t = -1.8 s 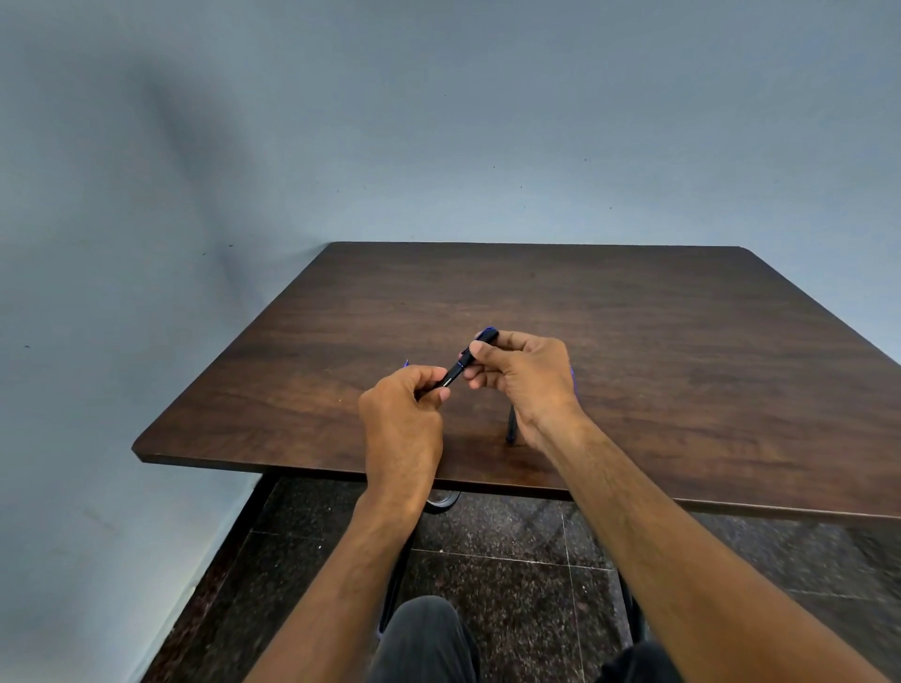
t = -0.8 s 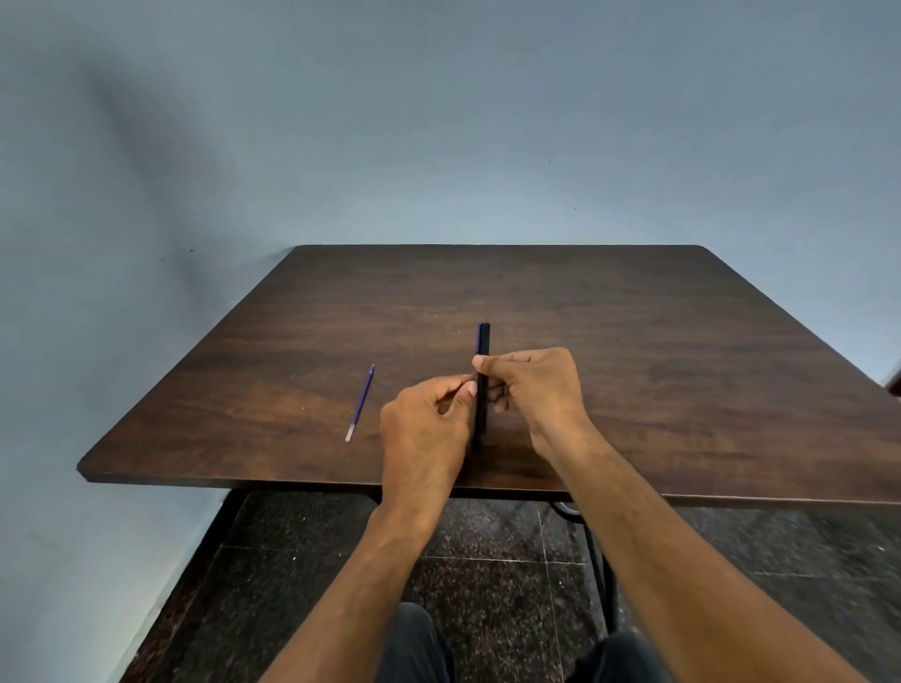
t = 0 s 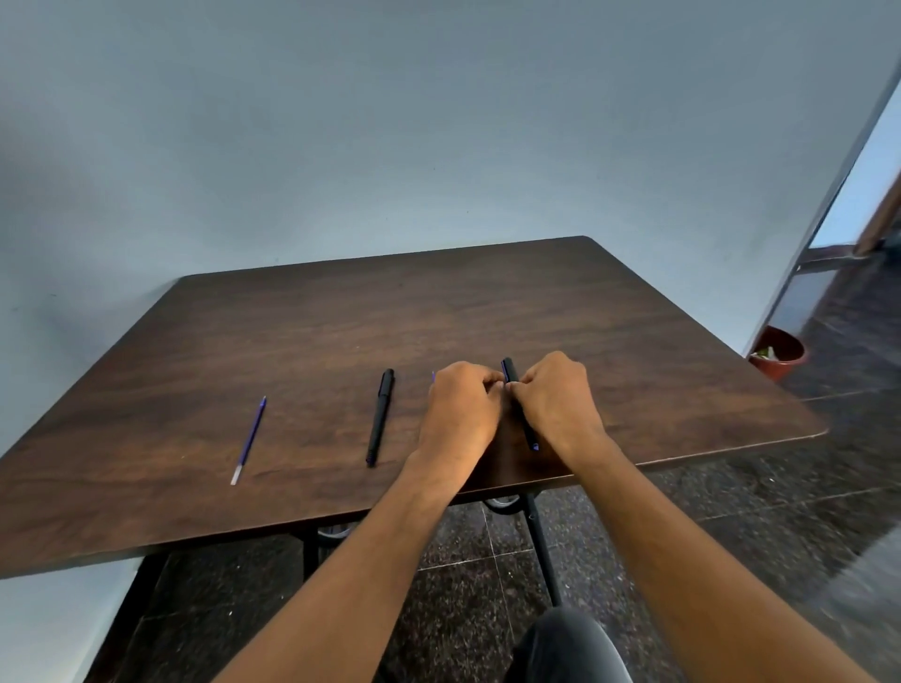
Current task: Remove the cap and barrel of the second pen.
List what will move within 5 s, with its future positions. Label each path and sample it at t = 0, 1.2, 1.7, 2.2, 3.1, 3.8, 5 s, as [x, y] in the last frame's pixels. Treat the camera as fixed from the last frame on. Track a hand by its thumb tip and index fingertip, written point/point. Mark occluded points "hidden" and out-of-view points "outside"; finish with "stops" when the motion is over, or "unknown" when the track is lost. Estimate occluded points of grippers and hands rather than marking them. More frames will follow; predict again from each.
black pen barrel: [380, 418] hidden [379, 428] [385, 418] [376, 418] [371, 400] [377, 414]
black pen cap: [386, 384] hidden [380, 378] [372, 386] [342, 380] [341, 389] [344, 402]
left hand: [500, 379]/[505, 378] [443, 376]/[453, 368] [339, 398]/[349, 388] [342, 399]/[350, 388] [338, 381]/[338, 366] [344, 396]/[338, 377] [335, 384]/[335, 383]
right hand: [508, 384]/[520, 404] [481, 378]/[480, 388] [372, 385]/[386, 383] [375, 401]/[388, 400] [353, 410]/[371, 413] [352, 395]/[354, 415] [353, 414]/[354, 419]

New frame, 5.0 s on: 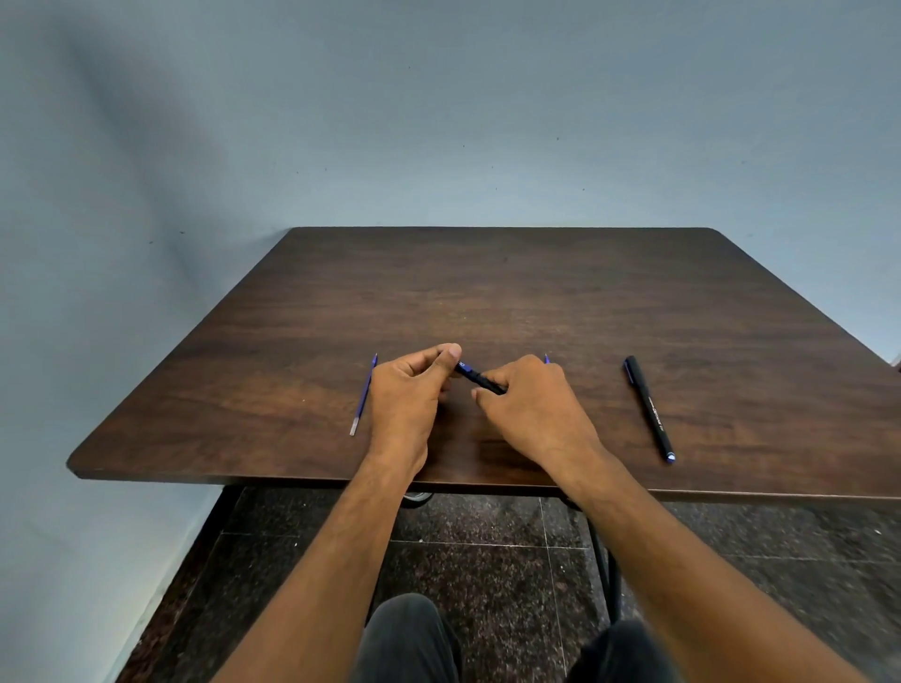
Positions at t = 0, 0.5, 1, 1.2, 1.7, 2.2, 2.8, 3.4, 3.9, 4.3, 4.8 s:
black pen barrel: [496, 387] [530, 390] [532, 390] [530, 388] [533, 411] [518, 416] [523, 424] stops
black pen cap: [463, 370] [475, 379] stops
blue and black pen tip section: hidden [506, 379] [510, 372] [506, 369] [492, 357] [482, 363] stops
left hand: [455, 351]/[455, 350] [460, 344]/[472, 357] [475, 356]/[459, 378] [480, 351]/[456, 371] [484, 366]/[494, 353] [486, 364]/[492, 358] [492, 370]/[481, 378] [484, 375]/[497, 363] [488, 378]/[499, 357] [493, 372]/[493, 371] [494, 378]/[495, 376]
right hand: [474, 384]/[472, 389] [520, 398]/[535, 426] [537, 396]/[529, 420] [534, 396]/[524, 411] [516, 379]/[497, 389] [500, 391]/[483, 410] [502, 403]/[486, 416] stops

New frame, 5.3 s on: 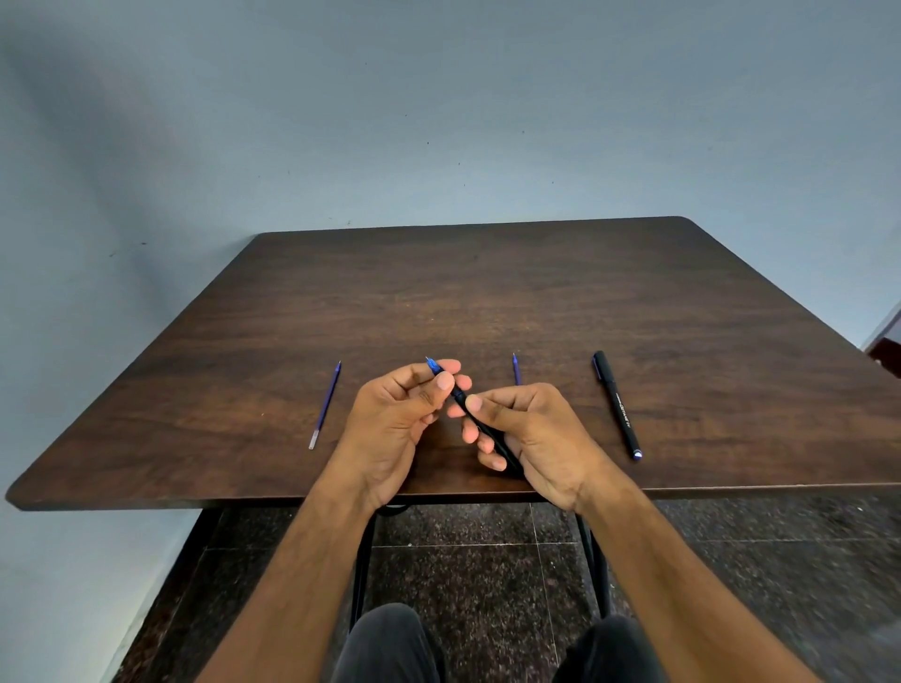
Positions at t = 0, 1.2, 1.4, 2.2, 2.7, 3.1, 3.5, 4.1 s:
blue and black pen tip section: [441, 375] [441, 376] [438, 374] [418, 366] [379, 340] [415, 398] [424, 405] hidden
blue ink cartridge: hidden hidden hidden [447, 394] [441, 383] [445, 378] stops
left hand: [448, 385]/[458, 371] [442, 377]/[460, 359] [445, 385]/[455, 368] [427, 361]/[422, 367] [386, 328]/[385, 342] [442, 405]/[413, 388] [448, 402]/[411, 383] [450, 379]/[448, 384]
right hand: [467, 404]/[448, 419] [467, 404]/[450, 418] [466, 405]/[449, 418] [464, 409]/[446, 398] stops

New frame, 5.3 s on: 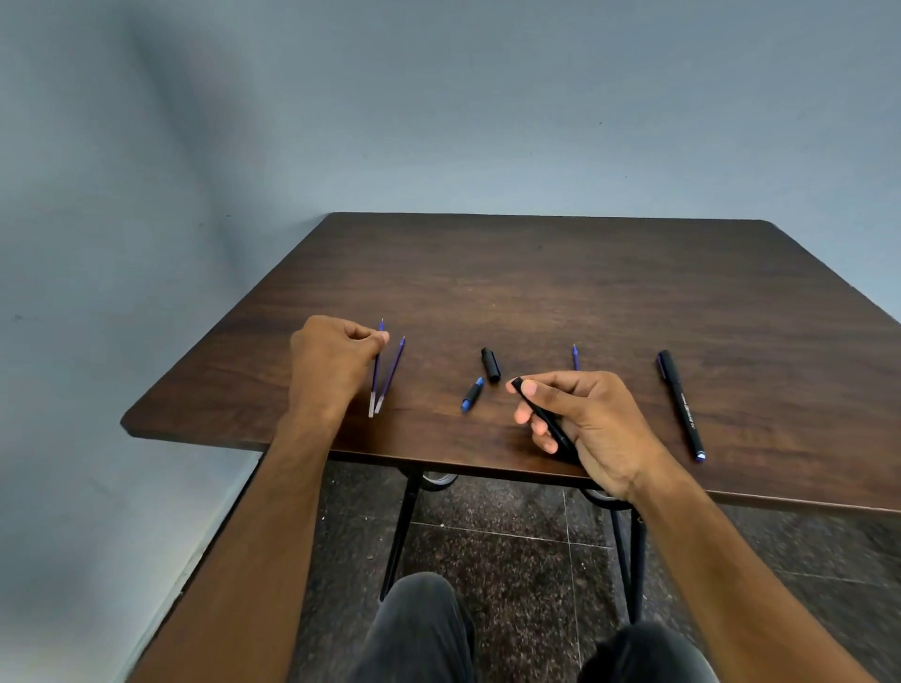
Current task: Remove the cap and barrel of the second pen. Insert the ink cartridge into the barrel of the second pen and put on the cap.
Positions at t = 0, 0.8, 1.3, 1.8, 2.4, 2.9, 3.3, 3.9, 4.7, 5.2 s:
black pen barrel: [546, 417] [546, 418] [543, 415] [535, 410] [512, 372] [515, 371] [511, 371] [508, 368] [497, 366] [469, 360]
blue ink cartridge: [576, 358] [576, 358] [576, 358] [576, 358] [576, 358] [581, 387] [573, 371] [602, 314] [546, 344] [510, 341]
left hand: [386, 329]/[383, 337] [400, 339]/[390, 345] [509, 370]/[513, 361] [549, 380]/[535, 360] [529, 369]/[526, 354] [523, 373]/[523, 362] [518, 373]/[514, 364] [516, 370]/[519, 365] [511, 370]/[511, 355] [483, 362]/[485, 343]
right hand: [525, 389]/[508, 393] [526, 388]/[509, 394] [538, 378]/[517, 383] [545, 375]/[533, 370] [554, 370]/[547, 373] [582, 374]/[609, 383] [570, 391]/[595, 385] [605, 310]/[605, 321] [561, 328]/[560, 334] [522, 328]/[525, 340]

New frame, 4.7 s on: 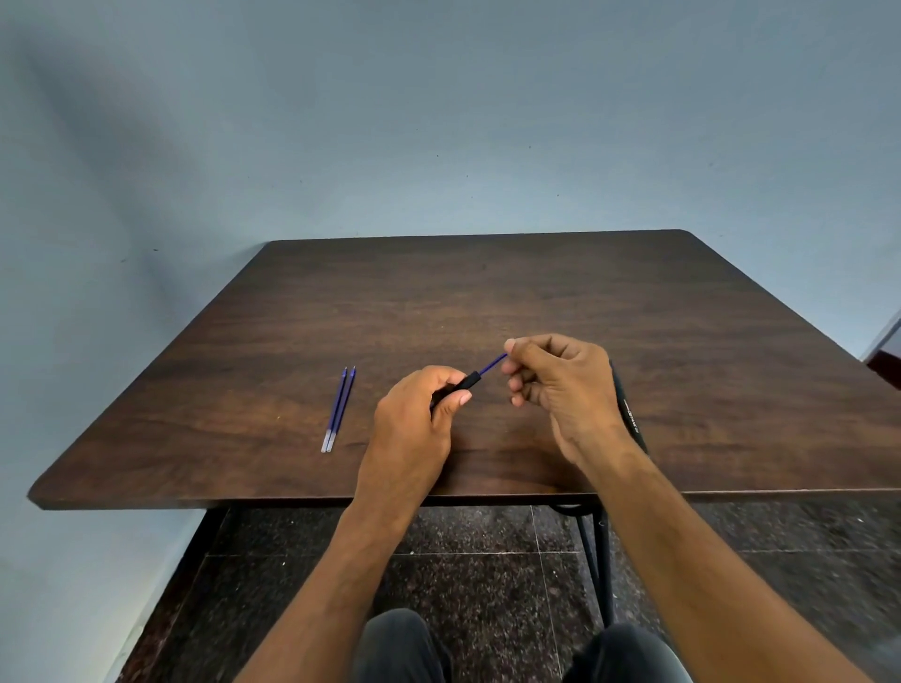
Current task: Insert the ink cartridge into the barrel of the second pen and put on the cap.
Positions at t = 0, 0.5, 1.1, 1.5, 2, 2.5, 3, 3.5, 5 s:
black pen barrel: [448, 390] [419, 386] [383, 377] [387, 378] [410, 389] [419, 392] [422, 393] [426, 397] [432, 399]
blue and black pen tip section: [408, 417] [408, 417] [408, 417] [409, 404] [482, 369] [504, 359] [504, 361] [474, 382] [487, 377]
blue ink cartridge: [494, 363] [459, 363] [417, 340] [422, 342] [455, 361] [466, 371] [469, 373] hidden hidden
left hand: [462, 393]/[461, 377] [433, 386]/[434, 368] [398, 372]/[393, 359] [402, 374]/[397, 359] [428, 388]/[426, 374] [436, 394]/[437, 379] [436, 395]/[439, 378] [445, 401]/[448, 381] [450, 402]/[451, 385]
right hand: [506, 346]/[506, 352] [469, 350]/[473, 362] [425, 394]/[416, 388] [410, 406]/[405, 394] [491, 371]/[483, 362] [505, 366]/[498, 359] [510, 365]/[500, 360] [476, 383]/[469, 382] [474, 394]/[472, 381]

